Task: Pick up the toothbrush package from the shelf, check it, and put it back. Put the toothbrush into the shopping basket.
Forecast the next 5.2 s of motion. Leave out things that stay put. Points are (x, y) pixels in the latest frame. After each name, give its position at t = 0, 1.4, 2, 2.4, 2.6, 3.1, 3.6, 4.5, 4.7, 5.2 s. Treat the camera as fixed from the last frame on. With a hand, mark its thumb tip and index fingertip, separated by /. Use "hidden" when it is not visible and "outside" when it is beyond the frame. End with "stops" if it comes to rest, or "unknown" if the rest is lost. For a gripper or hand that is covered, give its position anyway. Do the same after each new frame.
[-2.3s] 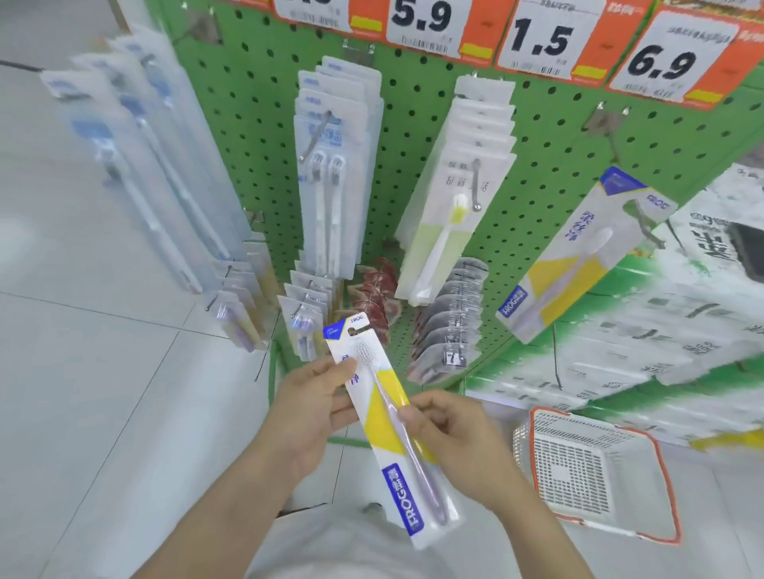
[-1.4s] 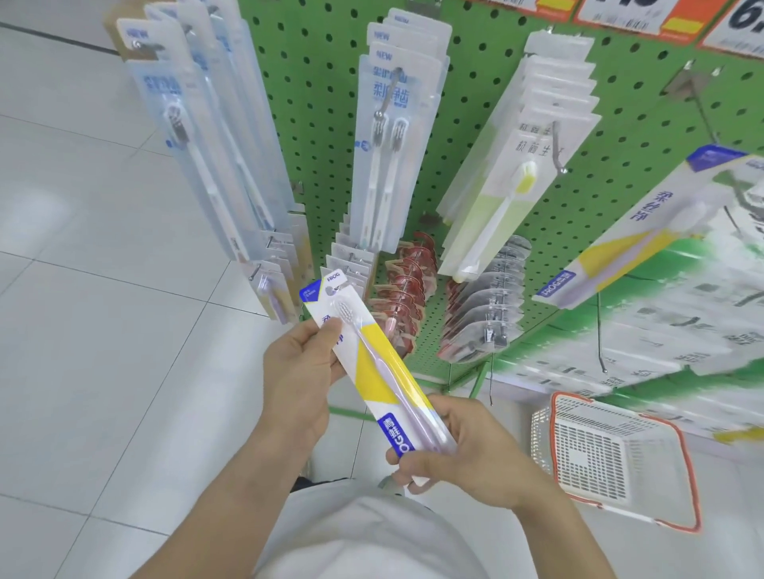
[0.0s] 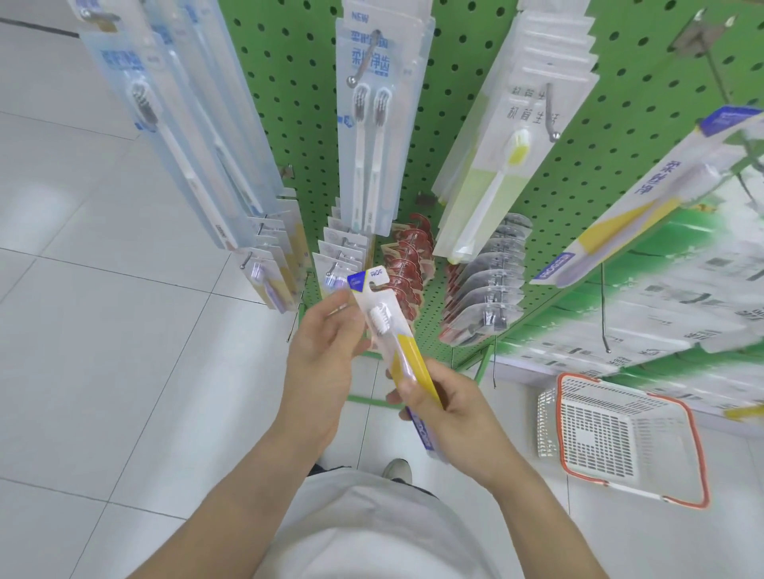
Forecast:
white and yellow FROG toothbrush package: (400, 358) (384, 376) (377, 362) (372, 352) (388, 342) (414, 407) (578, 572) (732, 460) (642, 441) (554, 427)
left hand: (359, 314)/(354, 295) (365, 306)/(373, 294) (373, 334)/(350, 294) (370, 328)/(349, 298) (388, 361)/(389, 343) (425, 435)/(413, 405) (557, 551)/(569, 545) (711, 455)/(707, 456) (635, 440)/(633, 443) (564, 446)/(566, 449)
right hand: (401, 376)/(387, 372) (399, 404)/(405, 344) (397, 424)/(399, 397) (401, 437)/(402, 410) (418, 420)/(413, 401) (447, 489)/(436, 460) outside (730, 476)/(730, 464) (643, 454)/(643, 448) (561, 444)/(562, 444)

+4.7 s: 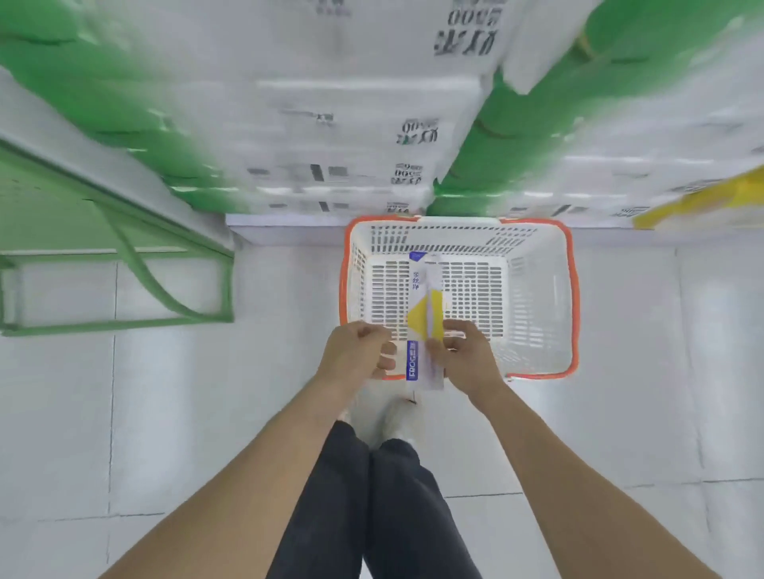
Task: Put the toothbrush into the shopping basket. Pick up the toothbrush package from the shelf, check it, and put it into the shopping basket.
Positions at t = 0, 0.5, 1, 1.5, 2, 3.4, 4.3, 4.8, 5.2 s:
white and yellow FROG toothbrush package: (425, 320) (382, 301) (379, 308) (379, 308) (379, 308) hidden hidden hidden hidden
left hand: (387, 331)/(391, 333) (348, 339)/(354, 342) (291, 432)/(304, 451) outside unknown
right hand: (428, 341)/(440, 328) (393, 322)/(401, 320) (374, 395)/(380, 417) outside unknown

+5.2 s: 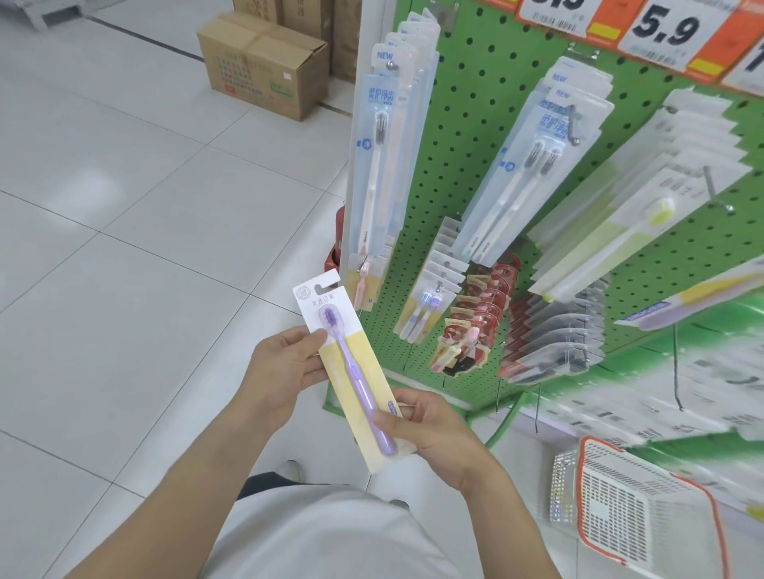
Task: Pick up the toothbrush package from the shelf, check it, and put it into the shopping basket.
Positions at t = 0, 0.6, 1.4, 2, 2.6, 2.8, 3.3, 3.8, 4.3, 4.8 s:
purple toothbrush on cream card: (355, 370) (358, 363) (360, 361) (393, 382) (399, 394) (397, 396) (387, 399) (369, 402) (403, 433) outside
left hand: (324, 336)/(335, 338) (339, 341)/(326, 331) (337, 323)/(356, 312) (373, 338)/(375, 319) (375, 352)/(377, 339) (373, 359)/(377, 349) (359, 355)/(359, 344) (360, 382)/(345, 351) (431, 445)/(420, 449) outside
right hand: (370, 412)/(362, 400) (388, 397)/(384, 400) (389, 412)/(382, 398) (412, 405)/(419, 376) (436, 418)/(428, 385) (438, 420)/(430, 387) (433, 428)/(428, 398) (419, 464)/(414, 442) (435, 532)/(445, 511) outside

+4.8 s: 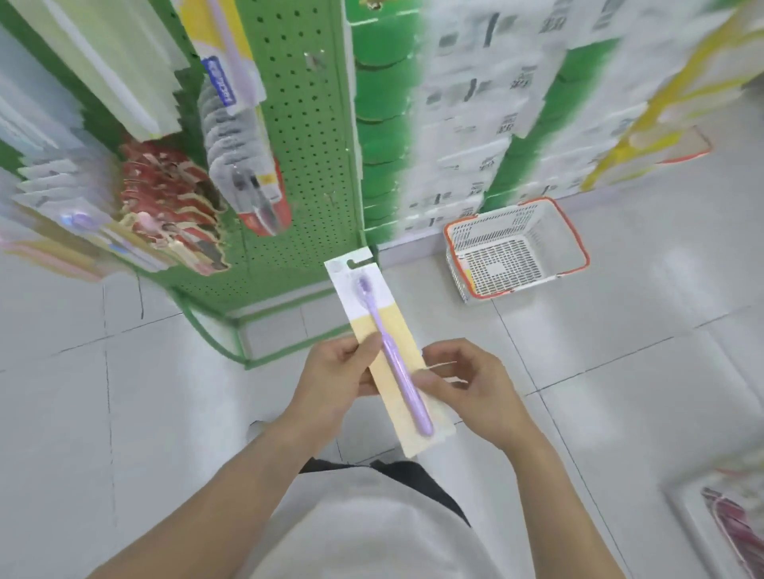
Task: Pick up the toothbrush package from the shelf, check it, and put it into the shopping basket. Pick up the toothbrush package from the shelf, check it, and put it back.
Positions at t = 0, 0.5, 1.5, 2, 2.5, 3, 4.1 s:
purple toothbrush on cream card: (389, 352) (522, 269) (498, 262) (483, 272) (483, 272) (483, 272) hidden
left hand: (378, 339)/(394, 350) (525, 263)/(529, 268) (488, 266)/(491, 265) (485, 286)/(486, 285) (527, 282)/(533, 286) (514, 366)/(520, 372) (53, 303)/(48, 298)
right hand: (415, 376)/(424, 359) (547, 274)/(548, 265) (502, 266)/(502, 263) (504, 281)/(498, 283) (553, 263)/(552, 272) (555, 328)/(556, 332) (99, 277)/(94, 274)

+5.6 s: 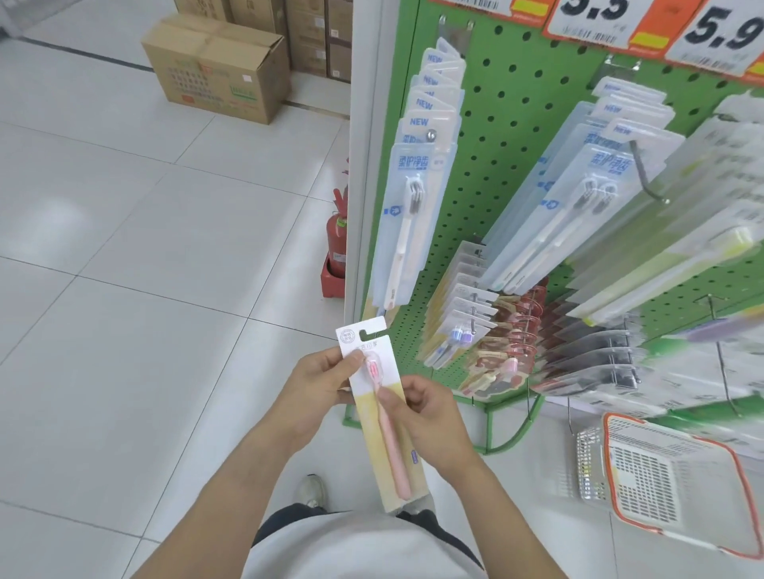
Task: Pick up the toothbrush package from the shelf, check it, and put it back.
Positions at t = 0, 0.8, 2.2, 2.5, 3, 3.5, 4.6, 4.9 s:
pink toothbrush on cream card: (382, 414) (379, 436) (432, 418) (411, 403) (411, 414) (413, 437) (433, 419) (434, 414)
left hand: (358, 353)/(376, 362) (361, 388)/(379, 396) (433, 399)/(403, 372) (434, 396)/(418, 365) (424, 419)/(418, 376) (425, 416)/(418, 372) (425, 421)/(424, 410) (428, 425)/(425, 419)
right hand: (379, 391)/(381, 394) (375, 447)/(376, 430) (452, 479)/(453, 475) (426, 486)/(425, 435) (438, 483)/(451, 457) (437, 508)/(443, 464) (459, 506)/(456, 476) (457, 506)/(464, 497)

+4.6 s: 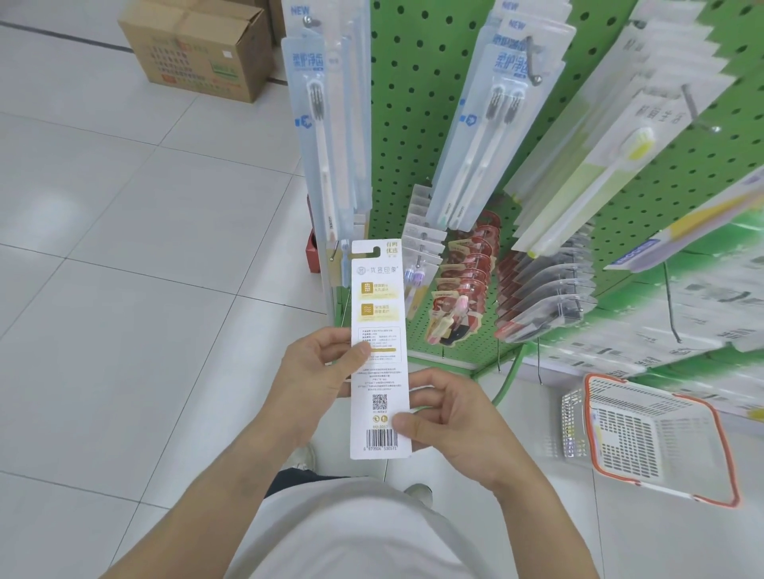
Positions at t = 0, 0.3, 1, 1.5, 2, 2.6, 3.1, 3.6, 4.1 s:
pink toothbrush on cream card: (380, 350) (381, 345) (395, 344) (360, 364) (331, 345) (323, 323) (341, 280) (332, 276) (332, 271)
blue toothbrush on cream card: (344, 265) (344, 265) (344, 265) (344, 265) hidden hidden hidden hidden (275, 285)
left hand: (365, 345)/(367, 338) (367, 348)/(367, 345) (380, 350)/(369, 328) (352, 342)/(363, 344) (311, 309)/(318, 314) (313, 296)/(317, 300) (314, 235)/(317, 224) (310, 225)/(322, 225) (252, 242)/(256, 244)
right hand: (394, 419)/(394, 394) (393, 419)/(399, 410) (376, 392)/(394, 365) (377, 347)/(387, 339) (345, 288)/(349, 285) (344, 282)/(350, 290) (354, 273)/(356, 281) (355, 269)/(353, 272) (363, 272)/(361, 267)

